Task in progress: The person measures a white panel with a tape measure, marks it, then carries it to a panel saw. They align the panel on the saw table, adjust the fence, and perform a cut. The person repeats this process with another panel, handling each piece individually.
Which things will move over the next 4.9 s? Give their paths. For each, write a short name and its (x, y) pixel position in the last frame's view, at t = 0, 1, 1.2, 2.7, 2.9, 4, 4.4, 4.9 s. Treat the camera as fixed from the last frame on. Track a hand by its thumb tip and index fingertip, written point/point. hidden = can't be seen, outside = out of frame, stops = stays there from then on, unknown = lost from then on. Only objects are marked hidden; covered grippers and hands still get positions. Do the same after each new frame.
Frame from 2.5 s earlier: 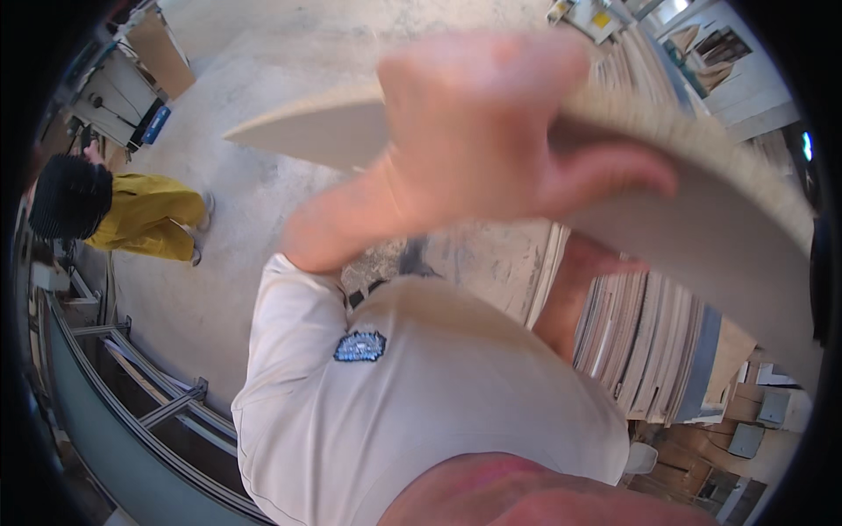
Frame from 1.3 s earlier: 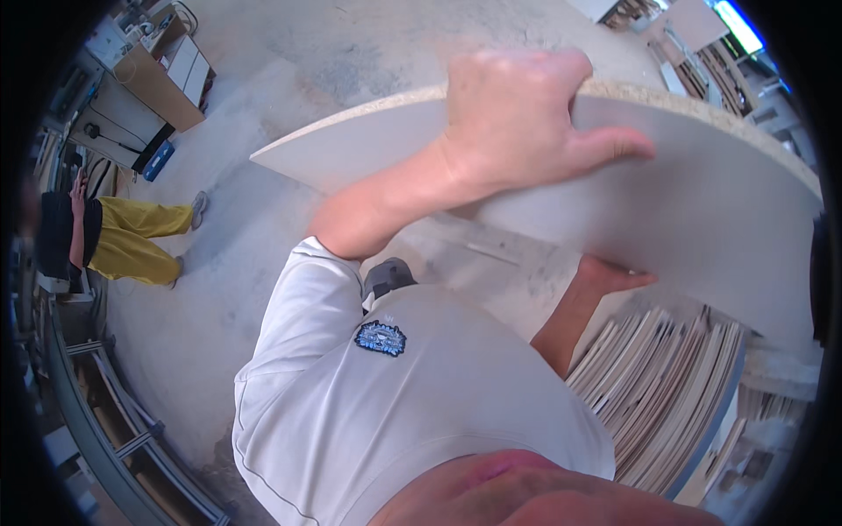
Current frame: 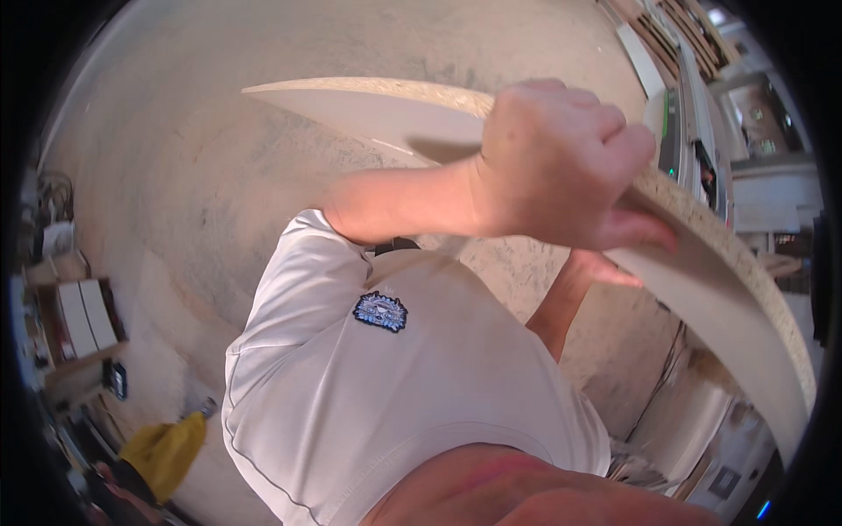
white notched panel: (460, 138) (623, 3) (627, 1) (646, 28) (641, 24) (648, 26) stops
left hand: (644, 236)/(611, 162) outside outside (653, 5)/(650, 5) (651, 5)/(647, 5) (659, 16)/(655, 16) stops
right hand: (647, 284)/(656, 232) (627, 45)/(615, 31) (629, 36)/(618, 23) (664, 55)/(654, 48) (664, 54)/(655, 46) (667, 45)/(664, 40) (669, 41)/(663, 38) (660, 37)/(655, 36)

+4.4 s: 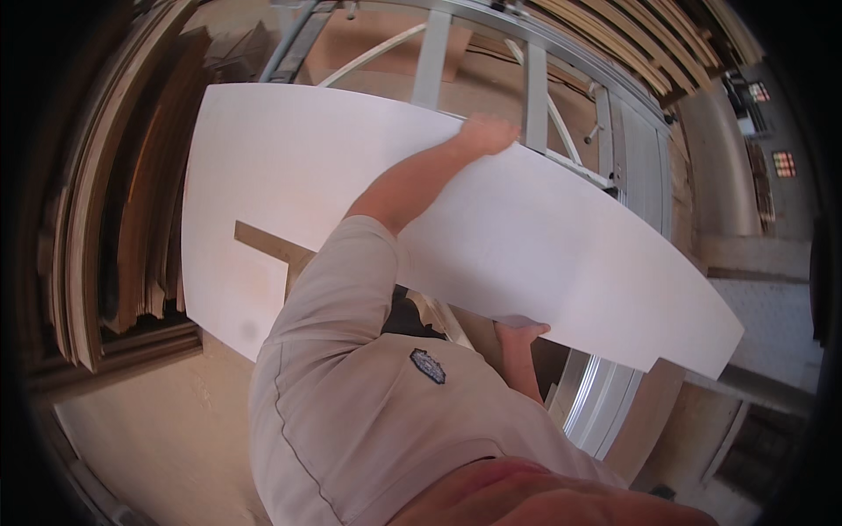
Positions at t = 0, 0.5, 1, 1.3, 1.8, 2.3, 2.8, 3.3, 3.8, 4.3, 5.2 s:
white notched panel: (454, 224) (485, 205) (501, 221) (448, 194) (436, 180) (456, 180) (464, 191) (506, 216) (461, 209) (504, 211) (511, 221)
aluminium sliding saw table with support frame: (642, 197) (642, 197) (642, 197) (642, 197) (621, 360) (620, 358) (621, 364) (618, 372) (627, 358) (612, 360) (621, 379)
left hand: (512, 134)/(498, 139) (492, 112)/(479, 111) (409, 300)/(398, 303) (375, 271)/(361, 270) (411, 242)/(400, 240) (419, 228)/(418, 233) (410, 228)/(412, 233) (382, 215)/(387, 219) (396, 222)/(395, 229) (376, 218)/(380, 219) (355, 214)/(369, 220)
right hand: (549, 320)/(530, 290) (520, 278)/(502, 261) (535, 297)/(519, 292) (594, 308)/(573, 303) (606, 287)/(598, 280) (602, 299)/(593, 293) (590, 308)/(580, 303) (573, 306)/(560, 302) (579, 308)/(568, 302) (568, 297)/(555, 291) (580, 314)/(572, 304)

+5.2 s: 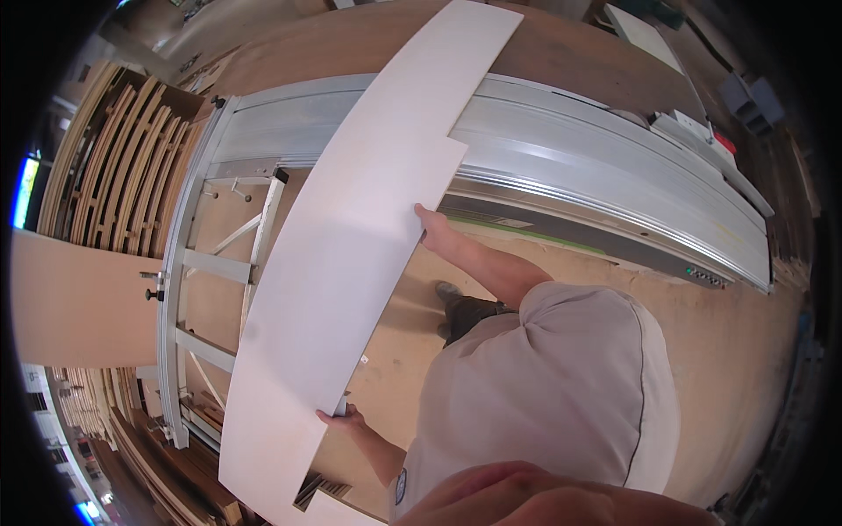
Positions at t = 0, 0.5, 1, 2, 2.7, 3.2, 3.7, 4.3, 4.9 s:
white notched panel: (329, 276) (319, 292) (331, 324) (327, 356) (322, 362) (307, 395) (324, 336) (306, 355) (297, 392)
aluminium sliding saw table with support frame: (507, 131) (535, 143) (591, 175) (584, 184) (564, 200) (342, 125) (335, 123) (385, 130) (385, 130)
left hand: (315, 411)/(325, 397) (315, 425)/(322, 412) (313, 442)/(318, 428) (319, 454)/(322, 434) (317, 458)/(320, 438) (323, 453)/(326, 434) (300, 451)/(301, 435) (288, 451)/(298, 437) (306, 449)/(320, 454)
right hand: (414, 204)/(407, 210) (419, 220)/(412, 227) (448, 259)/(440, 260) (457, 292)/(449, 286) (443, 293)/(431, 289) (465, 269)/(461, 271) (424, 292)/(421, 297) (401, 308)/(399, 311) (438, 309)/(430, 310)

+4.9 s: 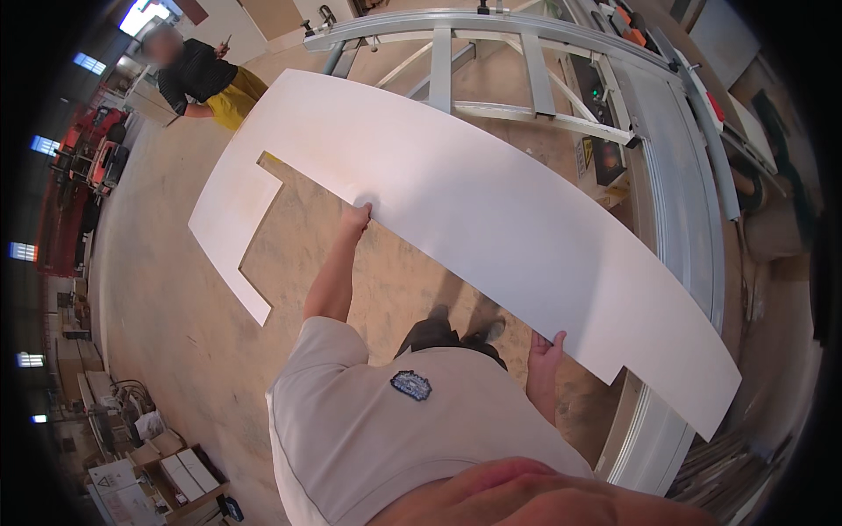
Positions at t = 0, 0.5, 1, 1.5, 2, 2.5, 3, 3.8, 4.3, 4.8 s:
white notched panel: (454, 191) (464, 207) (499, 231) (537, 269) (488, 205) (470, 193) (458, 183) (512, 192) (494, 52) (494, 52)
left hand: (369, 200)/(367, 216) (402, 208)/(395, 220) (391, 206)/(386, 222) (391, 190)/(387, 203) (398, 195)/(389, 213) (404, 189)/(396, 204) (391, 177)/(385, 194) (378, 191)/(385, 205) (526, 474)/(521, 474) (594, 494)/(586, 484)
right hand: (566, 330)/(557, 320) (558, 380)/(550, 368) (549, 382)/(542, 371) (545, 370)/(539, 360) (584, 433)/(580, 426) (611, 401)/(598, 405) (591, 400)/(577, 404) (591, 339)/(580, 349) (509, 498)/(530, 500) outside

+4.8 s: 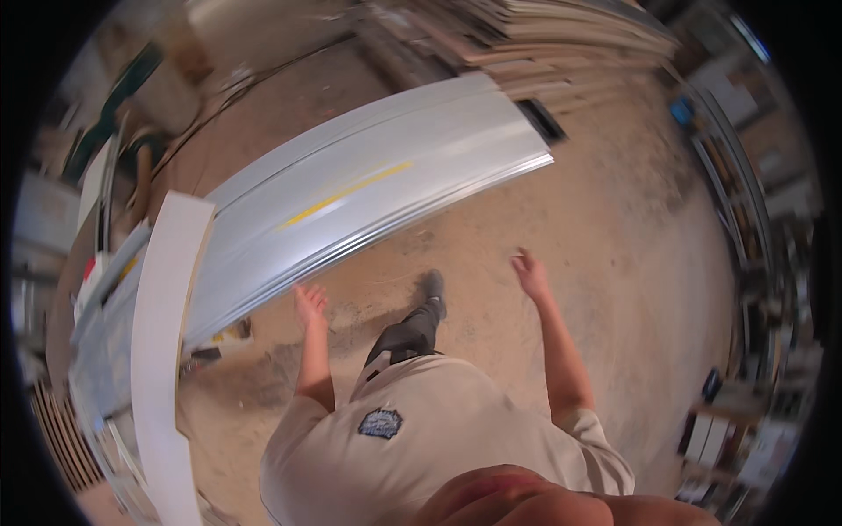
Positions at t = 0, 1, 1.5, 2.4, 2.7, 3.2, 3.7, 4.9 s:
aluminium sliding saw table with support frame: (250, 243) (228, 277) (217, 284) (207, 278) (178, 282) (112, 347) stops
rip fence with white block and red handle: (96, 280) (96, 280) (96, 280) (96, 280) (96, 280) (96, 280) (96, 280) (119, 314)
left hand: (297, 284)/(308, 285) (290, 289)/(299, 297) (248, 316)/(257, 323) (358, 292)/(363, 299) (343, 303)/(352, 310) (268, 198)/(256, 213) (166, 131)/(170, 133) (140, 261)/(142, 265)
right hand: (515, 260)/(519, 251) (540, 142)/(551, 153) (511, 156)/(524, 165) (460, 164)/(458, 163) (419, 146)/(418, 145) (360, 99)/(360, 98) (183, 140)/(184, 145) (113, 266)/(115, 267)

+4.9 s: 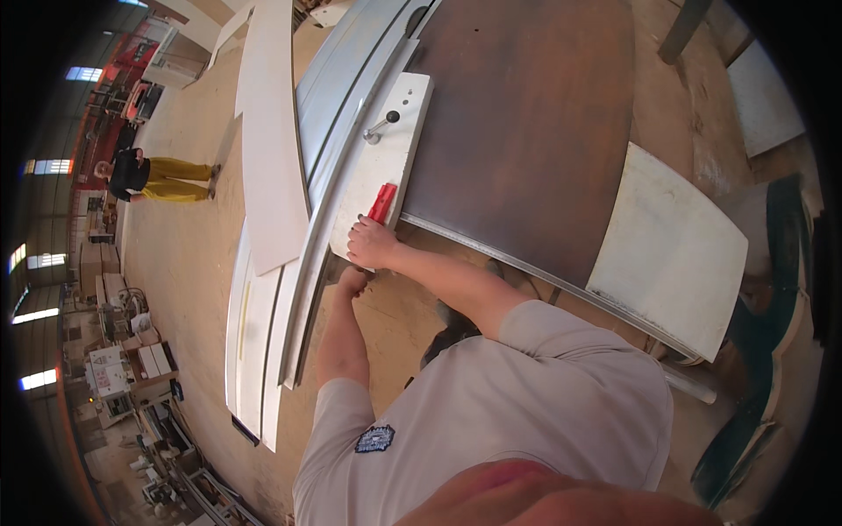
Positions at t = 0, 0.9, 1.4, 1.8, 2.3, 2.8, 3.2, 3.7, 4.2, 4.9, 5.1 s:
rip fence with white block and red handle: (375, 171) (385, 225) (379, 223) (393, 207) (427, 199) (523, 286) (539, 278) (553, 275) (549, 259) (543, 274) (578, 295)
left hand: (375, 277)/(369, 276) (357, 348)/(341, 333) (358, 362)/(358, 337) (358, 356)/(358, 332) (339, 330)/(333, 336) (441, 394)/(435, 389) (498, 400)/(500, 379) (439, 397)/(420, 387) (445, 374)/(438, 374) (423, 394)/(411, 402) (453, 410)/(441, 421)
right hand: (351, 254)/(360, 250) (444, 96)/(446, 88) (454, 161)/(451, 141) (429, 241)/(436, 243) (416, 248)/(427, 247) (536, 297)/(551, 303) (550, 190)/(550, 180) (580, 181)/(589, 177) (578, 201)/(574, 191) (565, 168)/(577, 166) (611, 190)/(613, 180)

